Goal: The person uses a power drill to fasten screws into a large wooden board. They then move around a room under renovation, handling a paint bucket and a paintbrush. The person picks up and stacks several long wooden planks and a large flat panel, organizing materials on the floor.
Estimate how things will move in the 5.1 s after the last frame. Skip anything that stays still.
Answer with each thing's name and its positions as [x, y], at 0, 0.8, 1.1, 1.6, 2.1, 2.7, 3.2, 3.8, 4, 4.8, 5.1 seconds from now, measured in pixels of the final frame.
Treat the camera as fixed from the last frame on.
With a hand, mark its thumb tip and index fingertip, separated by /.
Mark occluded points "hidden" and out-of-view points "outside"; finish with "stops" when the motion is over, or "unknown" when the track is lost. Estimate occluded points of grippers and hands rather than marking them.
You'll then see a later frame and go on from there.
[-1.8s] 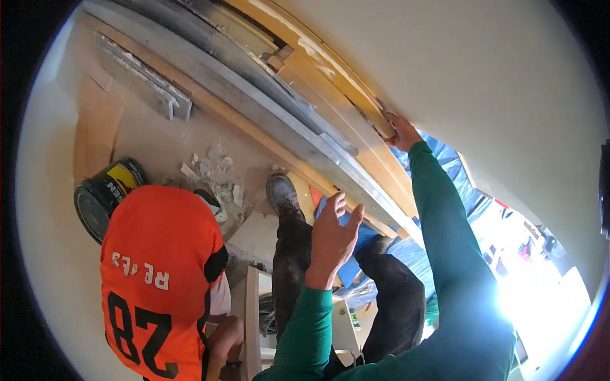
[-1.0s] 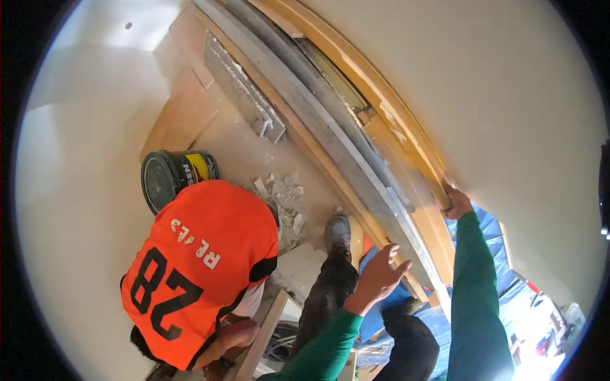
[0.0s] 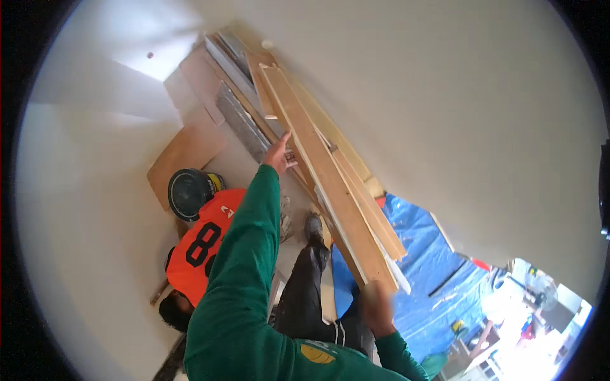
long wooden plank with attached plywood board: [322, 171] [422, 356] outside outside [533, 368] hidden hidden hidden hidden [558, 333] [561, 330]
left hand: [289, 135]/[289, 141] [362, 268]/[365, 272] [401, 312]/[401, 310] [470, 352]/[467, 346] [503, 359]/[497, 359] [522, 360]/[515, 365] [516, 365]/[522, 357] [535, 360]/[540, 356] [542, 353]/[545, 351] unknown
right hand: [377, 284]/[369, 289] outside outside unknown

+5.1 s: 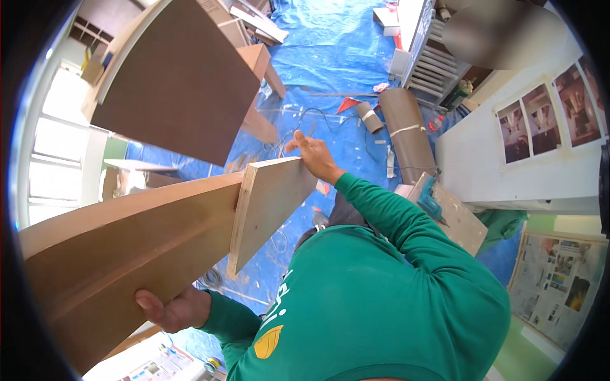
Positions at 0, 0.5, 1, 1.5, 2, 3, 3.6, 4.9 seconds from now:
long wooden plank with attached plywood board: [181, 233] [202, 93] [211, 39] outside [191, 2] [194, 19] [199, 46] [209, 58]
left hand: [133, 296]/[116, 274] [133, 66]/[126, 67] outside outside outside [240, 19]/[227, 27] [275, 45]/[281, 59] [269, 56]/[277, 66]
right hand: [297, 135]/[290, 148] [302, 50]/[301, 70] [287, 23]/[289, 38] [269, 13]/[262, 24] [247, 9]/[240, 13] [229, 19]/[224, 24] [219, 43]/[220, 48] [230, 52]/[233, 50]

